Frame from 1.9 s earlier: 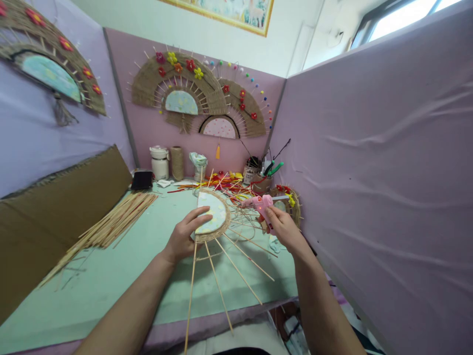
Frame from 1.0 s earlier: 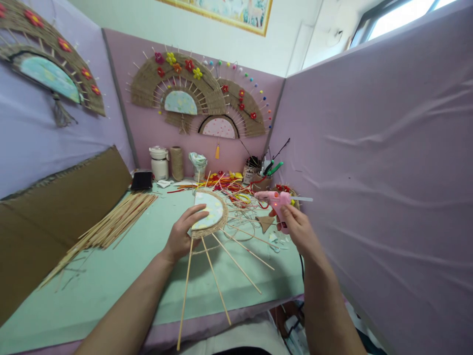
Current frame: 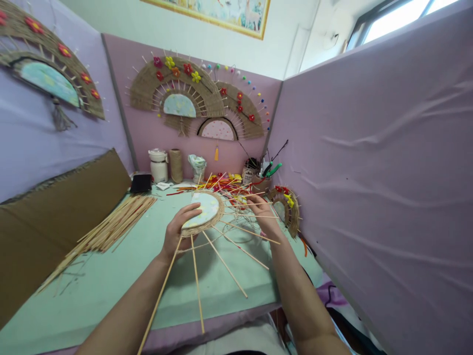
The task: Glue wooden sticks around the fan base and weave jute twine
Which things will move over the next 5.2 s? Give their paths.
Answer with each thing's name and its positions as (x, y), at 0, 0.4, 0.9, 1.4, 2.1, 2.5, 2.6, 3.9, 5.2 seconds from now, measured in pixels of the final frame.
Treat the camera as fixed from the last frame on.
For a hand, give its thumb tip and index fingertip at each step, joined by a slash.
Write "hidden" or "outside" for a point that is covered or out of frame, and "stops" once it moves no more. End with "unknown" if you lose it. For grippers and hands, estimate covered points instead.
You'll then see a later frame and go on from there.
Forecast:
semicircular fan base with wooden sticks: (205, 210) (207, 212) (209, 213) (209, 213) (204, 210) (207, 212) (207, 213) (205, 212) (185, 210)
left hand: (202, 227)/(203, 212) (204, 229)/(206, 214) (206, 230)/(207, 216) (205, 229)/(206, 215) (202, 225)/(202, 211) (203, 227)/(205, 213) (203, 227)/(206, 214) (203, 225)/(204, 212) (193, 213)/(187, 205)
right hand: (248, 201)/(245, 197) (242, 199)/(240, 199) (239, 201)/(239, 203) (238, 203)/(238, 205) (247, 202)/(248, 200) (243, 203)/(245, 196) (243, 203)/(244, 197) (243, 205)/(254, 192) (245, 204)/(242, 209)

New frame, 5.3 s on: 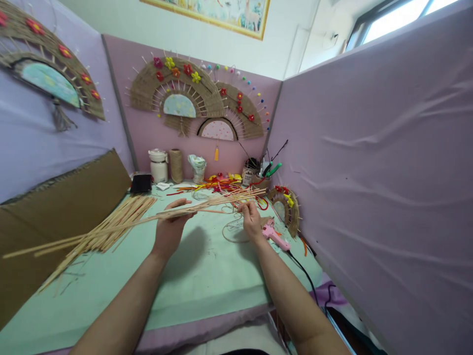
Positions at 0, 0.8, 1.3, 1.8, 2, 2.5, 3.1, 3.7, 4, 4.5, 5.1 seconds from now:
semicircular fan base with wooden sticks: (182, 210) (177, 204) (179, 205) (180, 206) (179, 208) (192, 214) stops
pink hot glue gun: (275, 236) (270, 233) (270, 233) (276, 218) (278, 214) (269, 220) (260, 221) (254, 221) stops
left hand: (191, 211)/(186, 203) (183, 206)/(180, 202) (185, 208)/(182, 199) (186, 209)/(184, 200) (188, 210)/(187, 201) (194, 224)/(194, 210) (195, 225)/(197, 211) stops
right hand: (245, 204)/(241, 210) (277, 238)/(280, 247) (272, 235)/(275, 230) (276, 224)/(278, 217) (276, 222)/(275, 214) (271, 226)/(257, 226) (264, 228)/(247, 228) (255, 228)/(245, 228) (254, 228)/(244, 229) stops

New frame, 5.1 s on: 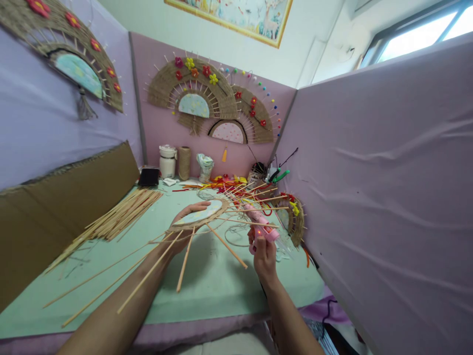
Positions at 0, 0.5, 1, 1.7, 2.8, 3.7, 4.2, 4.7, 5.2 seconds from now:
semicircular fan base with wooden sticks: (200, 214) (200, 214) (194, 213) (195, 213) (199, 216) (179, 227) (177, 228) (180, 233) (181, 234)
pink hot glue gun: (262, 224) (262, 224) (268, 223) hidden (280, 247) stops
jute twine strand: (237, 234) (237, 234) (237, 234) (237, 234) (239, 223) (228, 221) (243, 219) (240, 220) (230, 227)
left hand: (202, 222)/(205, 210) (202, 221)/(205, 210) (202, 217)/(203, 206) (201, 219)/(202, 209) (196, 223)/(205, 212) (177, 235)/(186, 223) (170, 237)/(184, 223) (170, 241)/(186, 227) (173, 244)/(189, 229)
right hand: (258, 233)/(248, 235) (258, 233)/(248, 234) (265, 229)/(262, 228) (260, 217)/(257, 210) (239, 210)/(238, 212) (232, 210)/(235, 214) (250, 209)/(252, 203) (247, 206)/(248, 206) (231, 209)/(233, 212)

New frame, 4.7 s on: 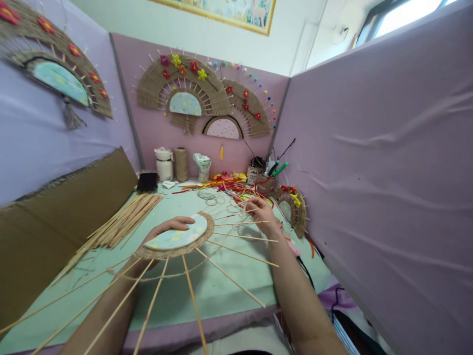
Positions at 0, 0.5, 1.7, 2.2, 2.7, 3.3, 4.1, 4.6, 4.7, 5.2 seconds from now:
semicircular fan base with wooden sticks: (180, 236) (181, 237) (176, 227) (186, 231) (189, 233) (190, 234) (192, 239) (189, 233) stops
jute twine strand: (240, 217) (231, 225) (228, 212) (227, 233) (231, 236) (232, 236) (236, 236) (232, 233) (229, 230) (229, 230)
left hand: (170, 245)/(186, 230) (174, 248)/(189, 231) (174, 234)/(181, 221) (189, 240)/(191, 226) (194, 243)/(195, 230) (192, 243)/(195, 230) (193, 248)/(197, 234) (189, 242)/(194, 228) (187, 238)/(191, 225) (184, 238)/(192, 227)
right hand: (247, 203)/(248, 203) (231, 206)/(234, 210) (244, 204)/(244, 203) (226, 215)/(226, 219) (226, 217)/(229, 220) (226, 218)/(226, 217) (227, 221)/(232, 219) (226, 216)/(229, 219) (226, 215)/(228, 219) (230, 216)/(229, 212)

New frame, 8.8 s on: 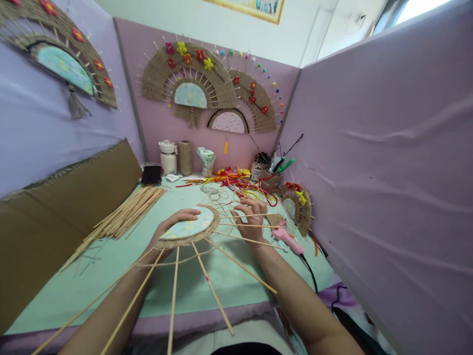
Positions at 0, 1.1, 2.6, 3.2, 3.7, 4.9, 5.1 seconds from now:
semicircular fan base with wooden sticks: (190, 225) (190, 225) (180, 215) (204, 228) (199, 212) (201, 229) (202, 232)
jute twine strand: (234, 224) (234, 225) (235, 208) (238, 230) (236, 218) (242, 223) (243, 227)
left hand: (189, 231)/(196, 220) (189, 233)/(196, 221) (184, 220)/(184, 208) (192, 233)/(204, 215) (199, 208)/(187, 197) (203, 224)/(210, 219) (204, 226)/(212, 220)
right hand: (234, 211)/(235, 209) (233, 212)/(235, 210) (255, 201)/(250, 203) (225, 226)/(218, 216) (229, 220)/(221, 209) (237, 207)/(238, 203) (232, 214)/(234, 201)

